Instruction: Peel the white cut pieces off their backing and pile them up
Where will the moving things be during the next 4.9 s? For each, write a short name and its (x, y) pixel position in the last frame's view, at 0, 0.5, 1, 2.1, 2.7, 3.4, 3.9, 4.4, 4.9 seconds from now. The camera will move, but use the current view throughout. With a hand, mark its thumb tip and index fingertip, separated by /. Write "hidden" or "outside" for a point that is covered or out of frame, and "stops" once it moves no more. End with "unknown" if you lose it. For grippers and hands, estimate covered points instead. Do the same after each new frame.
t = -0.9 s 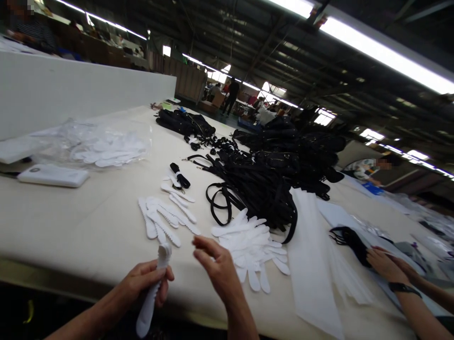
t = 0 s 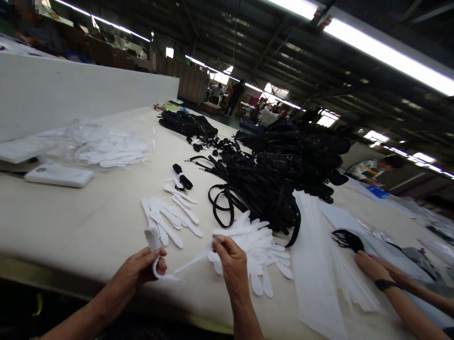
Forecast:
stack of white cut pieces: (155, 259) (158, 289) (161, 289) (161, 289) (157, 291) (150, 259) (159, 279) (160, 285) (153, 269)
white cut piece: hidden hidden hidden hidden hidden hidden hidden (174, 259) (205, 261)
left hand: (163, 248)/(165, 254) (171, 268)/(173, 279) (172, 269)/(177, 274) (171, 273)/(172, 288) (170, 272)/(170, 286) (156, 250)/(160, 256) (162, 264)/(165, 274) (169, 270)/(173, 277) (156, 251)/(159, 260)
right hand: (215, 241)/(212, 238) (197, 253)/(195, 240) (177, 258)/(180, 267) (180, 259)/(171, 255) (174, 265)/(164, 269) (214, 243)/(213, 249) (238, 236)/(240, 223) (173, 262)/(171, 269) (225, 236)/(225, 243)

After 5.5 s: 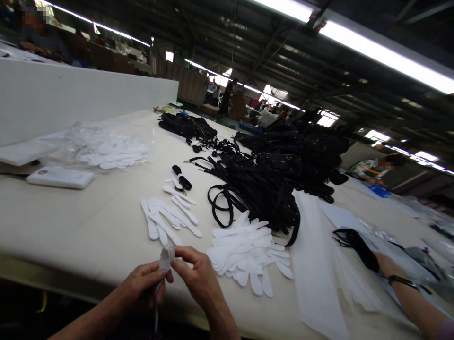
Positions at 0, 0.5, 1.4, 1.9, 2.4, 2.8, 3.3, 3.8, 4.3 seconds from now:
stack of white cut pieces: (160, 282) (152, 267) (157, 284) (152, 274) (158, 286) (160, 282) (147, 272) (162, 287) (233, 242)
white cut piece: hidden hidden hidden hidden hidden (172, 256) (236, 235) hidden hidden
left hand: (168, 267)/(169, 280) (157, 249)/(161, 256) (167, 271)/(172, 277) (157, 253)/(161, 261) (168, 265)/(170, 278) (169, 265)/(173, 276) (155, 250)/(160, 261) (173, 281)/(174, 294) (162, 272)/(160, 284)
right hand: (174, 260)/(168, 252) (198, 242)/(198, 248) (166, 258)/(167, 264) (222, 234)/(219, 235) (194, 252)/(192, 238) (172, 257)/(172, 262) (249, 228)/(253, 221) (179, 266)/(177, 268) (247, 232)/(247, 231)

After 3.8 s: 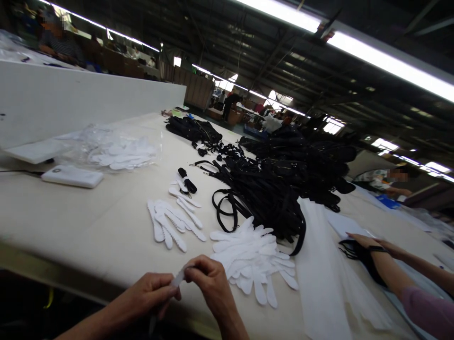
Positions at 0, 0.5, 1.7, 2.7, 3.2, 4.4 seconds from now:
stack of white cut pieces: (169, 291) (239, 248) hidden hidden hidden hidden
stack of white cut pieces: hidden hidden (173, 234) (155, 294) (145, 306) (145, 304)
left hand: (179, 285)/(180, 298) (168, 276)/(166, 287) (153, 246)/(160, 244) (167, 284)/(169, 295) (165, 285)/(165, 296) (165, 284)/(166, 288)
right hand: (186, 271)/(184, 273) (254, 239)/(253, 238) (195, 242)/(191, 238) (172, 276)/(169, 281) (169, 282)/(170, 287) (169, 281)/(167, 283)

